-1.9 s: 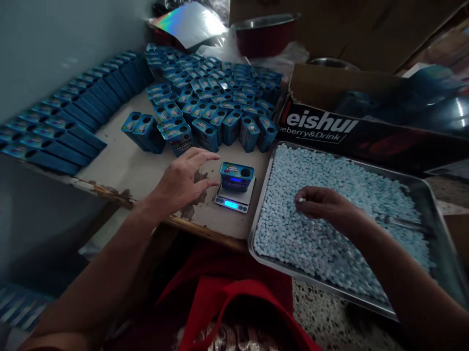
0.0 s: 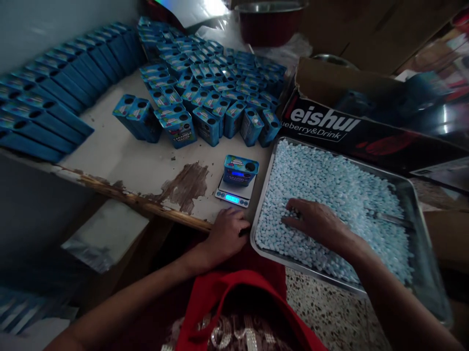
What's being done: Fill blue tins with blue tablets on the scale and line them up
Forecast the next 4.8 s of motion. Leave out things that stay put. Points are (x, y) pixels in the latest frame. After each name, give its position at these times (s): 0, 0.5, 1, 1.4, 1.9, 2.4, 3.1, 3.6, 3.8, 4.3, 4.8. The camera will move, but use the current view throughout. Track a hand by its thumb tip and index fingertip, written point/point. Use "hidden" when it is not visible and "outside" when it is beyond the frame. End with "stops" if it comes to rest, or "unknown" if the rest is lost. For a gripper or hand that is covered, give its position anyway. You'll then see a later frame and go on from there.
blue tin: (240, 171) (240, 171) (240, 171) (240, 171) (240, 171) (238, 171) (46, 47) (74, 100) (77, 105) stops
blue tin: (180, 130) (180, 130) (180, 130) (180, 130) (180, 130) (180, 130) (180, 130) (198, 146) (225, 163) (233, 166) (233, 166)
blue tin: (146, 119) (146, 119) (146, 119) (146, 119) (146, 119) (146, 119) (146, 119) (146, 119) (146, 119) (152, 148) (199, 150)
blue tin: (128, 114) (128, 114) (128, 114) (128, 114) (128, 114) (128, 114) (128, 114) (128, 114) (131, 112) (131, 139) (183, 142)
left hand: (248, 232)/(244, 236) (223, 209)/(226, 209) (208, 185)/(210, 180) (198, 181)/(198, 173) (214, 166)/(211, 153) (241, 176)/(243, 148) (49, 46)/(50, 29) (91, 101)/(86, 90) (145, 122)/(126, 91) (156, 150)/(145, 130) (200, 157)/(189, 132)
right hand: (286, 217)/(287, 211) (288, 198)/(288, 199) (255, 167)/(252, 164) (256, 162)/(255, 158) (279, 167)/(278, 172) (252, 155)/(253, 160) (191, 129)/(188, 126) (206, 140)/(211, 144) (236, 162)/(238, 165) (282, 161)/(286, 153) (291, 172)/(290, 177)

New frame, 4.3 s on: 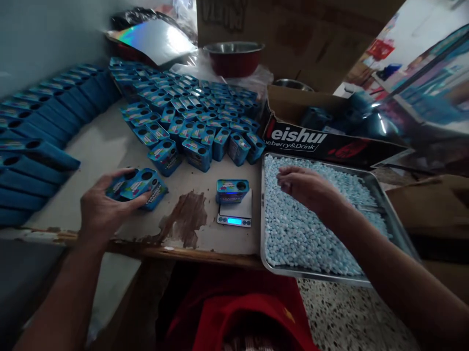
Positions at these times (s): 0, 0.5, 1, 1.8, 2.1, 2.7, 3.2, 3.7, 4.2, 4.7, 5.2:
blue tin: (232, 191) (232, 191) (232, 191) (233, 191) (235, 191) (295, 196) (287, 188) (244, 193) stops
blue tin: (146, 188) (197, 181) stops
blue tin: (123, 184) (181, 178) stops
left hand: (153, 190)/(138, 171) (200, 190)/(187, 169) (204, 197)/(203, 180) (227, 199)/(226, 174) (234, 198)/(231, 183) (283, 193)/(297, 190) (281, 191)/(279, 179) (249, 203)/(238, 179) (226, 203)/(223, 186) (230, 199)/(225, 182) (235, 188)/(233, 174)
right hand: (278, 181)/(279, 173) (287, 191)/(286, 194) (250, 189)/(250, 185) (240, 183)/(239, 180) (254, 172)/(253, 169) (303, 188)/(300, 191) (298, 193)/(298, 192) (270, 180)/(263, 178) (252, 189)/(242, 181) (278, 167)/(271, 160) (280, 185)/(277, 182)

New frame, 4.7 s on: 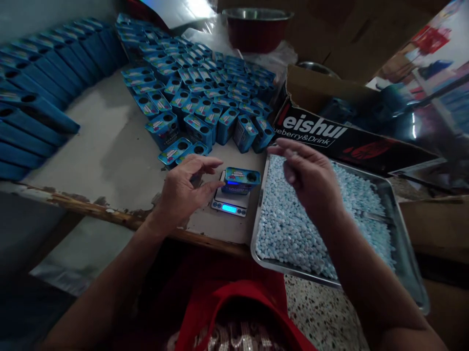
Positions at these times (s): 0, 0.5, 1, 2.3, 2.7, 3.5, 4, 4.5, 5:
blue tin: (196, 152) (196, 152) (196, 152) (251, 164) (238, 177) stops
left hand: (224, 182)/(222, 163) (231, 171)/(230, 155) (233, 177)/(233, 153) (79, 110)/(57, 100) unknown
right hand: (282, 154)/(277, 145) (282, 176)/(279, 173) (274, 166)/(276, 168) (256, 167)/(256, 169) (244, 182)/(245, 180) (301, 209)/(299, 210) (287, 197)/(285, 196) (257, 174)/(248, 179) (269, 164)/(258, 166)

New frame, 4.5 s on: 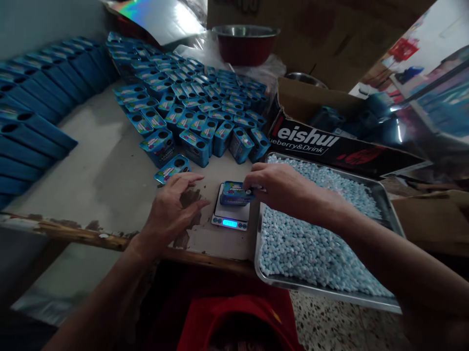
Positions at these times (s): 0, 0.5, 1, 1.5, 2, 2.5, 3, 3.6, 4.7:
left hand: (208, 198)/(205, 177) (204, 202)/(202, 182) (219, 196)/(219, 177) (228, 198)/(229, 175) (217, 200)/(220, 179) (219, 208)/(215, 207) (227, 204)/(223, 205) (207, 187)/(205, 186) (216, 197)/(215, 182)
right hand: (257, 189)/(248, 194) (268, 178)/(257, 181) (293, 222)/(287, 220) (285, 206)/(286, 203) (252, 193)/(251, 186) (277, 182)/(275, 182) (279, 200)/(272, 197) (258, 192)/(250, 180) (289, 225)/(287, 227)

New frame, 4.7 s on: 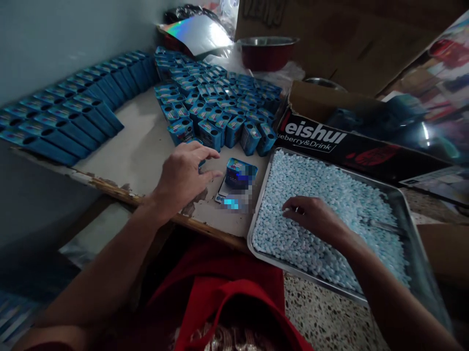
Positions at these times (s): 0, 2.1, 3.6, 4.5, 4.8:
right hand: (285, 210)/(283, 212) (274, 211)/(273, 202) (251, 174)/(243, 171) (294, 189)/(292, 189) (269, 167)/(265, 170)

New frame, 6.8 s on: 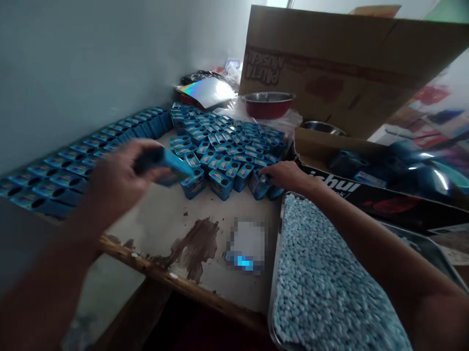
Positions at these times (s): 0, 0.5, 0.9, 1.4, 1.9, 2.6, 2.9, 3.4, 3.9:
blue tin: (167, 166) (146, 135) hidden hidden hidden hidden hidden hidden hidden
blue tin: (260, 182) (261, 190) (254, 228) stops
left hand: (170, 167)/(162, 147) (147, 128)/(149, 125) unknown
right hand: (272, 179)/(259, 174) (269, 187)/(267, 188) (262, 233)/(261, 234) (305, 266)/(301, 250) (318, 264)/(318, 263) (293, 239)/(290, 235) (269, 225)/(269, 226) (267, 225)/(265, 220) (328, 240)/(329, 231)

